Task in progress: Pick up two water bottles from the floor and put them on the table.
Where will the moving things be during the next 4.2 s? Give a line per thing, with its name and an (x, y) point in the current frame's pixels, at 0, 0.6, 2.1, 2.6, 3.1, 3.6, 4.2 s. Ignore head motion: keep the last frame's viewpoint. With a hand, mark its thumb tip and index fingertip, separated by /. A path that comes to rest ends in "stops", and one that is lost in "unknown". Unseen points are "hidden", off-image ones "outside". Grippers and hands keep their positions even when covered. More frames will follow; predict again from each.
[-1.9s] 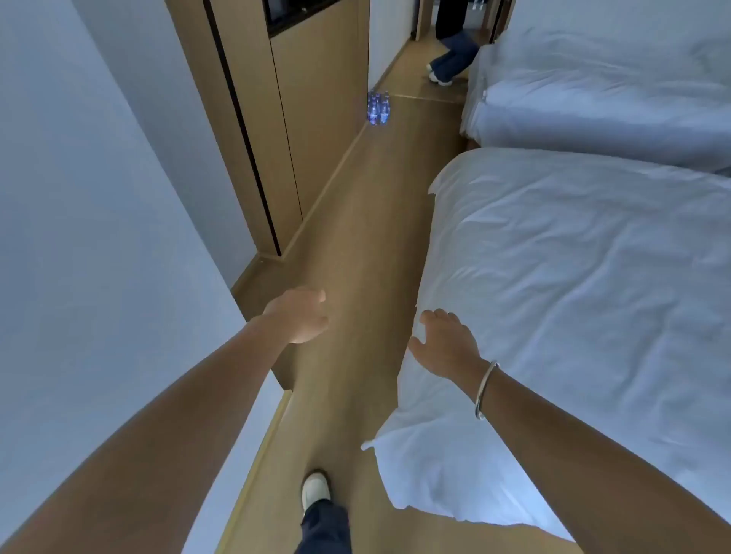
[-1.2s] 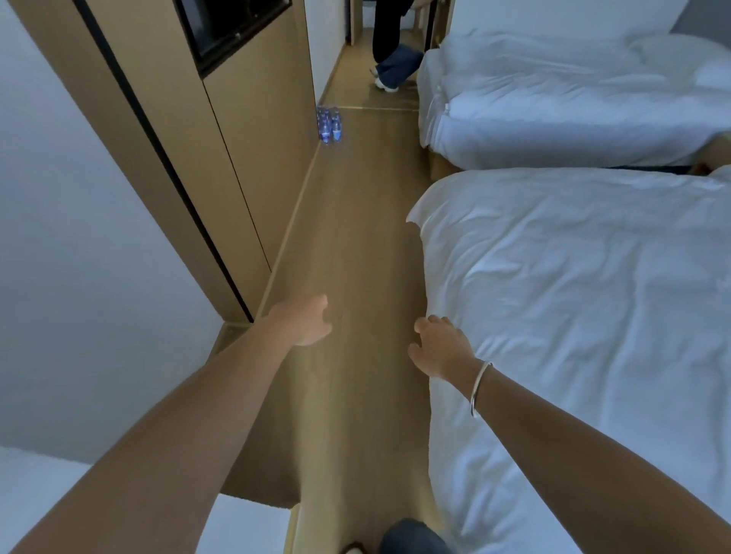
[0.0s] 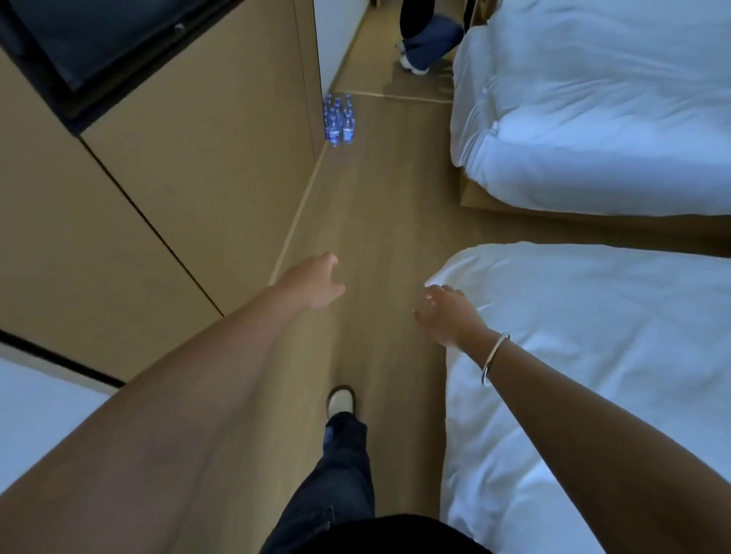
left hand: (343, 282)/(333, 257) (344, 142)/(341, 136) (352, 39)/(350, 40) (359, 34)/(354, 38) (359, 45)/(353, 51) (345, 93)/(337, 100) (336, 121)/(329, 129)
right hand: (416, 309)/(425, 288) (386, 161)/(392, 157) (380, 40)/(381, 41) (386, 33)/(386, 35) (377, 43)/(378, 47) (355, 85)/(357, 90) (344, 119)/(348, 119)

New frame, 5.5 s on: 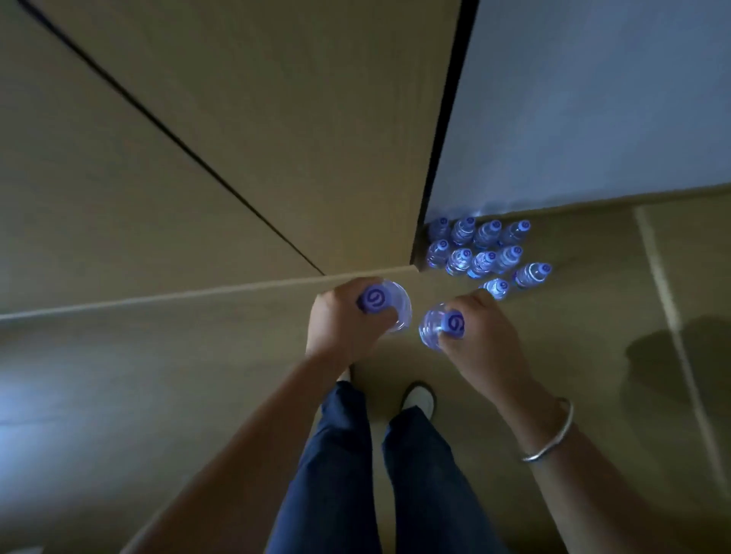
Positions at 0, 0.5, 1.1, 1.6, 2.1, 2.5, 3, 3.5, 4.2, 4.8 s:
water bottle with purple cap and colorful label: (386, 305) outside outside outside outside outside outside outside outside outside
water bottle with purple cap and blue label: (441, 328) (206, 362) outside outside outside outside outside outside outside outside
left hand: (388, 310)/(385, 284) outside outside outside outside outside outside outside outside outside
right hand: (447, 325)/(447, 308) (146, 381)/(135, 358) outside outside outside outside outside outside outside outside

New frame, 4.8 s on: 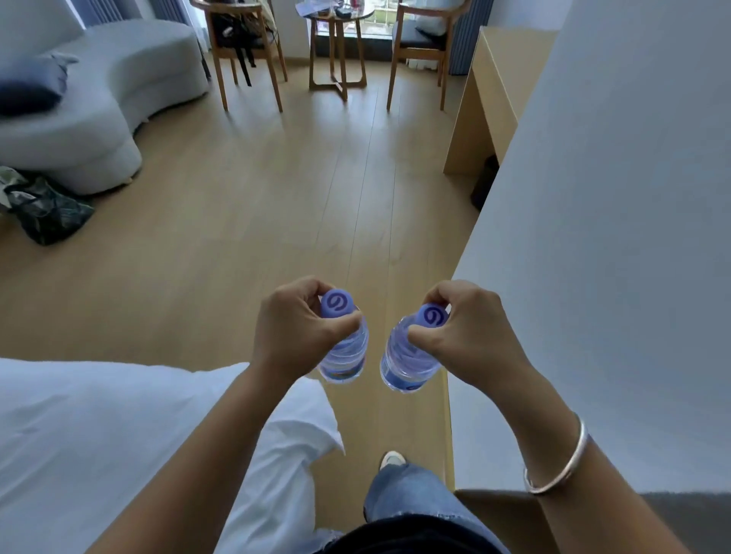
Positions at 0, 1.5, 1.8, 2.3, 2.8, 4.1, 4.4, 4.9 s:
water bottle with purple cap and colorful label: (342, 338) (397, 53) (441, 13) (496, 5) outside (573, 3) (569, 3) hidden
water bottle with purple cap and blue label: (413, 350) (426, 83) (459, 46) (516, 42) (559, 24) (596, 31) (596, 31) hidden
left hand: (358, 315)/(340, 307) (408, 46)/(403, 40) (449, 14)/(445, 2) (507, 4)/outside outside (581, 10)/outside (567, 33)/(577, 36) (487, 64)/(495, 73)
right hand: (410, 326)/(423, 312) (427, 48)/(434, 46) (462, 18)/(469, 15) (521, 11)/(528, 9) outside (599, 8)/(616, 10) (578, 18)/(580, 25) (484, 60)/(484, 69)

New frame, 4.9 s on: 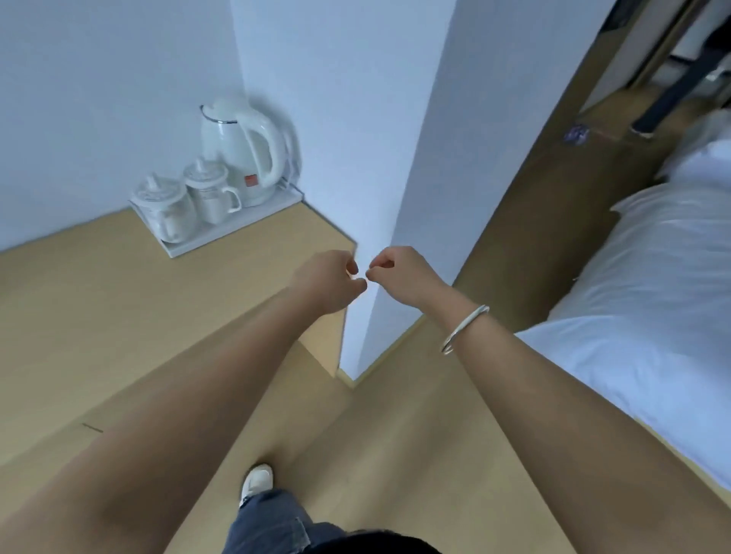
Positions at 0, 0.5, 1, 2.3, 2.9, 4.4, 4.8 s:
left hand: (361, 276)/(354, 268) (548, 269)/(539, 266) (573, 207)/(568, 207) (618, 162)/(613, 163) (627, 125)/(623, 127) (649, 99)/(643, 100) (638, 84)/(634, 86)
right hand: (372, 272)/(372, 275) (560, 274)/(555, 279) (591, 216)/(589, 223) (632, 178)/(630, 183) (639, 140)/(637, 147) (656, 109)/(654, 112) (647, 92)/(645, 95)

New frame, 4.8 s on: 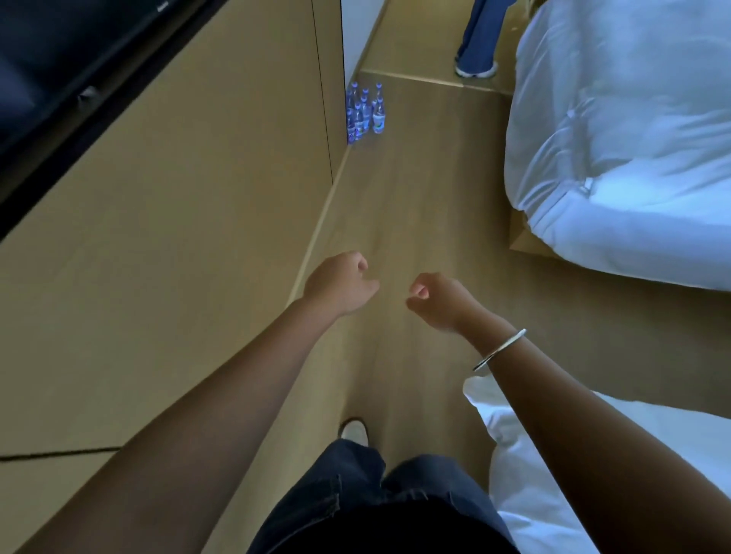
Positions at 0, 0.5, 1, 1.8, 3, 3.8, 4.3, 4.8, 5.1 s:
water bottle with purple cap and colorful label: hidden hidden (358, 120) (358, 120) (358, 120) (358, 119) (359, 118) (374, 93) (382, 55)
water bottle with purple cap: (378, 118) (378, 118) (378, 118) (378, 118) (378, 118) (378, 118) (380, 117) (390, 93) (395, 51)
left hand: (373, 277)/(365, 265) (375, 163)/(371, 163) (404, 62)/(398, 66) (397, 7)/(394, 12) (379, 44)/(372, 51) (366, 109)/(358, 106) (359, 114)/(356, 117) (376, 88)/(370, 88) (386, 52)/(379, 49)
right hand: (410, 297)/(411, 292) (408, 176)/(409, 177) (432, 83)/(431, 87) (424, 15)/(425, 19) (398, 34)/(399, 39) (378, 99)/(381, 97) (379, 104)/(381, 102) (386, 80)/(389, 73) (391, 33)/(396, 28)

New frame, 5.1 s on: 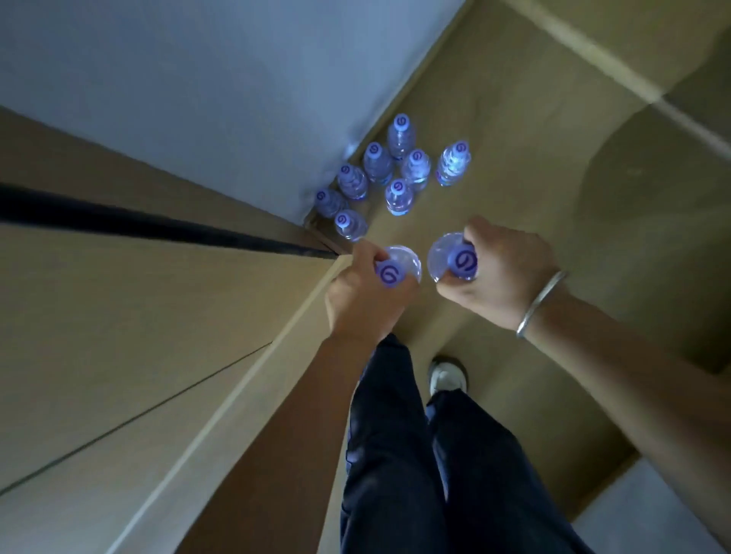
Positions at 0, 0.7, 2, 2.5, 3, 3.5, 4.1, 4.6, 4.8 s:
water bottle with purple cap and colorful label: (396, 268) hidden hidden hidden hidden outside outside outside outside
water bottle with purple cap: (453, 259) hidden hidden hidden hidden outside outside outside outside

